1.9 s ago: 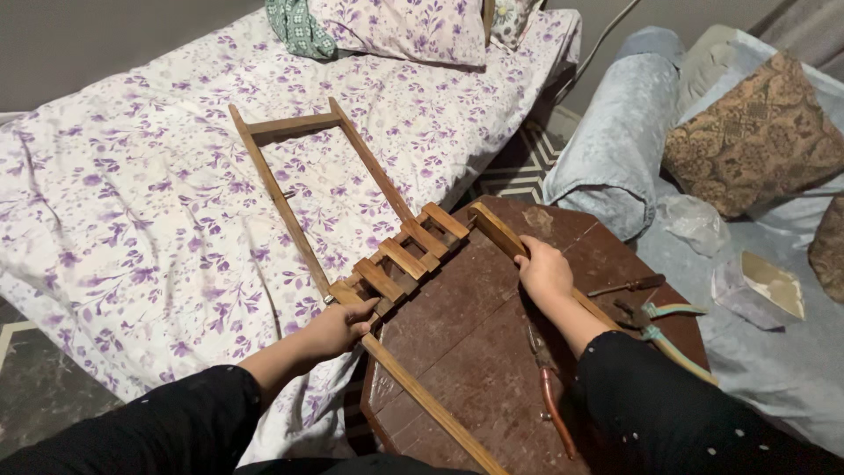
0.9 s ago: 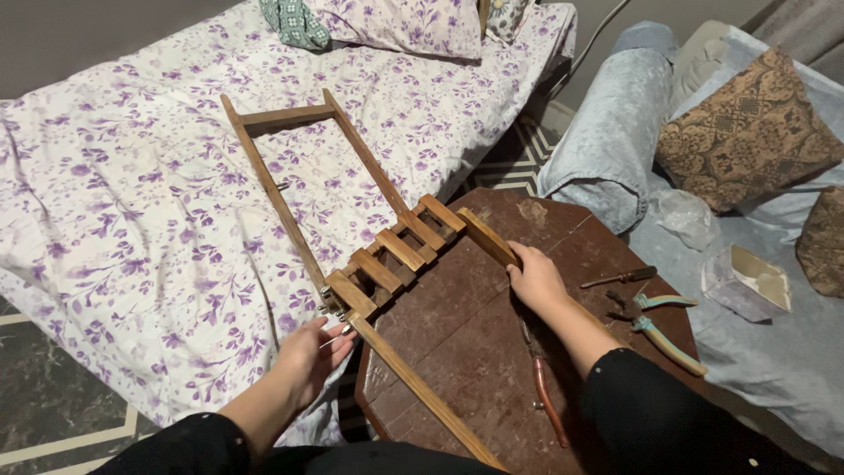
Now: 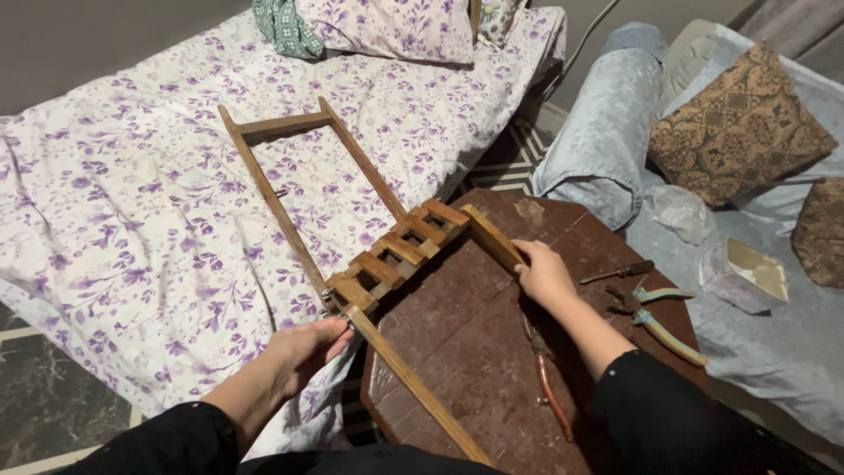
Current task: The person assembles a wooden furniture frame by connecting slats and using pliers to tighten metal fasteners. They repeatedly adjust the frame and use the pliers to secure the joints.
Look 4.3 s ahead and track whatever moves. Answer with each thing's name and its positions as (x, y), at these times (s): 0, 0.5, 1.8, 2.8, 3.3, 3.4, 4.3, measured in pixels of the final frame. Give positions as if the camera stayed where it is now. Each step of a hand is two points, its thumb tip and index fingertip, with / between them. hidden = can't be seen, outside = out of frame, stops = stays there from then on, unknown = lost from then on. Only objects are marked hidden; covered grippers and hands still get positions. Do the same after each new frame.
right hand: (515, 266)/(513, 240) (518, 274)/(515, 249) (535, 357)/(534, 350) (478, 203)/(469, 198) stops

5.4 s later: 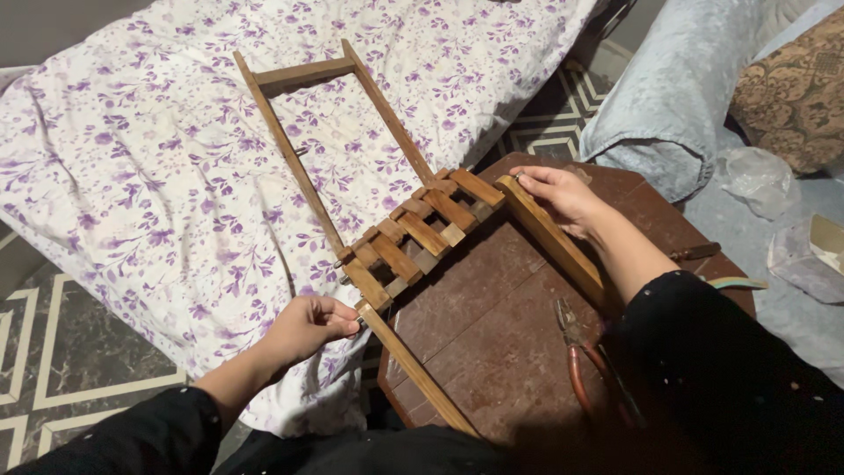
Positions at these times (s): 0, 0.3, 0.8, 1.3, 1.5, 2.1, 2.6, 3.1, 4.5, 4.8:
wooden folding chair frame with slats: (418, 232) (422, 243) (427, 256) stops
left hand: (353, 328)/(355, 324) (351, 350)/(351, 346) (352, 365)/(358, 361) (352, 360)/(361, 361) (354, 353)/(360, 351) (355, 358)/(361, 358) (368, 358)/(364, 370) stops
right hand: (524, 179)/(512, 175) (538, 186)/(526, 182) (544, 202)/(534, 202) (546, 197)/(531, 197) (545, 198)/(531, 193) (543, 195)/(530, 200) (543, 202)/(530, 198) (540, 200)/(526, 200) (540, 196)/(529, 203) (527, 195)/(527, 209)

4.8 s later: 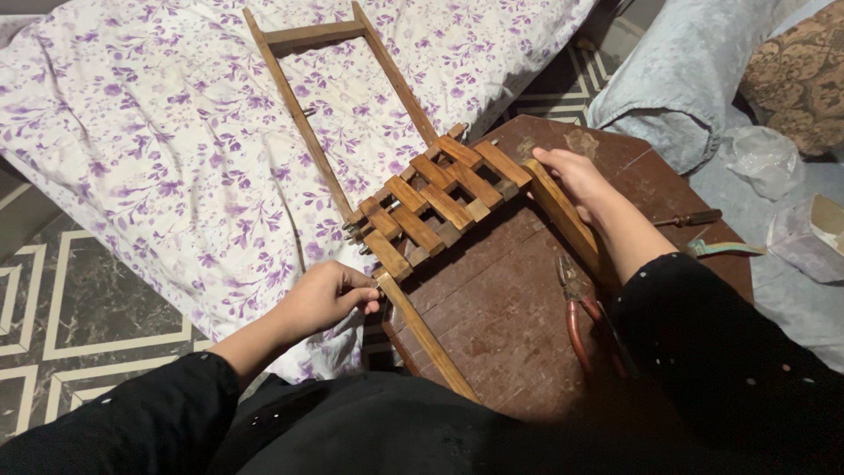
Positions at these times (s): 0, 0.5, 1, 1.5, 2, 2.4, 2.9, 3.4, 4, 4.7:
right hand: (538, 153)/(537, 168) (532, 138)/(528, 177) (550, 154)/(539, 156) (555, 158)/(532, 155) (561, 150)/(530, 156) (551, 157)/(541, 163) (554, 142)/(543, 161) (545, 152)/(537, 169) (550, 157)/(540, 166) (549, 160)/(540, 175)

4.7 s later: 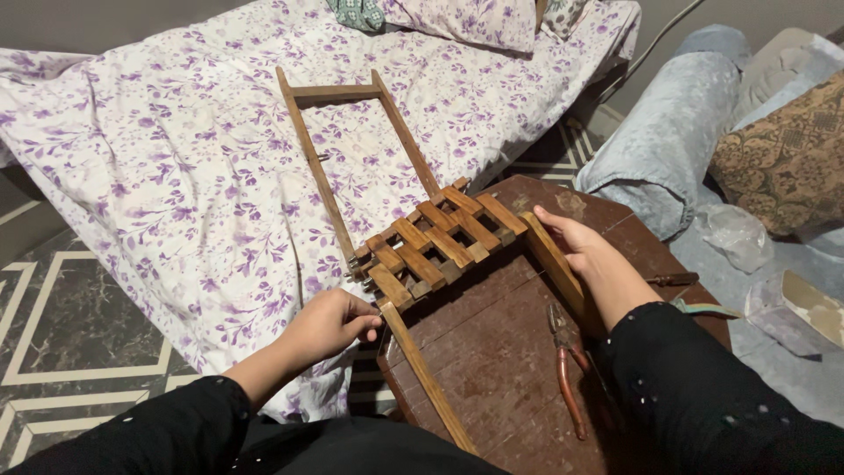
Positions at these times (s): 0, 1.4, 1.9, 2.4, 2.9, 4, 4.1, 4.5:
wooden folding chair frame with slats: (439, 241) (438, 242) (441, 244) (440, 244) (444, 244) (416, 240) (410, 240) (406, 239)
left hand: (375, 321)/(374, 330) (374, 325)/(376, 337) (377, 326)/(378, 337) (378, 328)/(377, 340) (380, 327)/(380, 338) (334, 307)/(338, 318) (330, 303)/(332, 316) (324, 288)/(327, 306)
right hand: (539, 210)/(530, 223) (529, 211)/(526, 226) (542, 219)/(527, 213) (542, 216)/(532, 215) (530, 214)/(539, 234) (525, 184)/(513, 189) (520, 184)/(509, 186) (519, 191)/(513, 197)

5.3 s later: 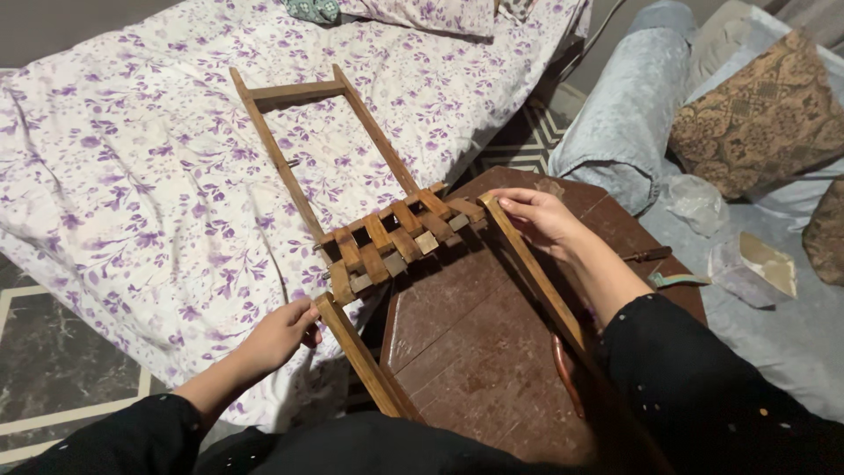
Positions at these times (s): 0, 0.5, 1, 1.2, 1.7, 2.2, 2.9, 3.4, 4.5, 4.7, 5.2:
wooden folding chair frame with slats: (396, 239) (401, 236) (418, 239) (423, 240) (406, 239) (413, 235) (412, 240) (419, 239) (434, 232) stops
left hand: (318, 307)/(319, 326) (319, 304)/(326, 324) (332, 303)/(339, 326) (342, 303)/(347, 327) (311, 295)/(324, 312) (393, 214)/(344, 216) (312, 267)/(349, 292) (357, 254)/(379, 273) (380, 264)/(391, 279) (379, 265)/(393, 278) (384, 279)/(392, 294)
right hand: (504, 202)/(491, 197) (504, 195)/(493, 191) (527, 192)/(515, 179) (527, 190)/(514, 187) (508, 198)/(495, 198) (504, 200)/(492, 198) (510, 197)/(499, 200) (522, 184)/(513, 193) (533, 174)/(533, 195) (528, 179)/(523, 199) (531, 187)/(519, 230)

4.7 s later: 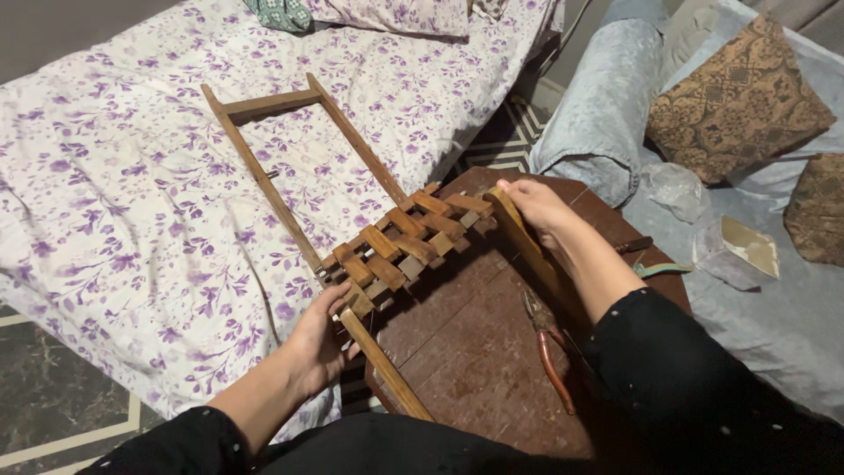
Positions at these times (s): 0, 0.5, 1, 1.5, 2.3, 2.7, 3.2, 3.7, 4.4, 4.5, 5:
wooden folding chair frame with slats: (402, 245) (404, 248) (358, 259) (318, 231) (323, 217) (324, 221) (320, 227) (290, 209) (280, 209) (260, 209) (300, 247)
left hand: (347, 284)/(364, 295) (355, 297)/(366, 310) (289, 314)/(303, 319) (242, 224)/(258, 238) (224, 194)/(246, 212) (218, 290)/(202, 313) (283, 338)/(290, 361) (244, 324)/(243, 338) (84, 282)/(104, 298) (72, 279)/(98, 293) (56, 262)/(83, 277)
right hand: (500, 183)/(497, 203) (504, 191)/(495, 235) (448, 165)/(449, 218) (414, 138)/(402, 188) (400, 114)/(408, 146) (384, 108)/(400, 144) (367, 112)/(389, 150) (352, 123)/(374, 132) (298, 100)/(334, 155) (264, 133)/(308, 169) (344, 270)/(370, 298)

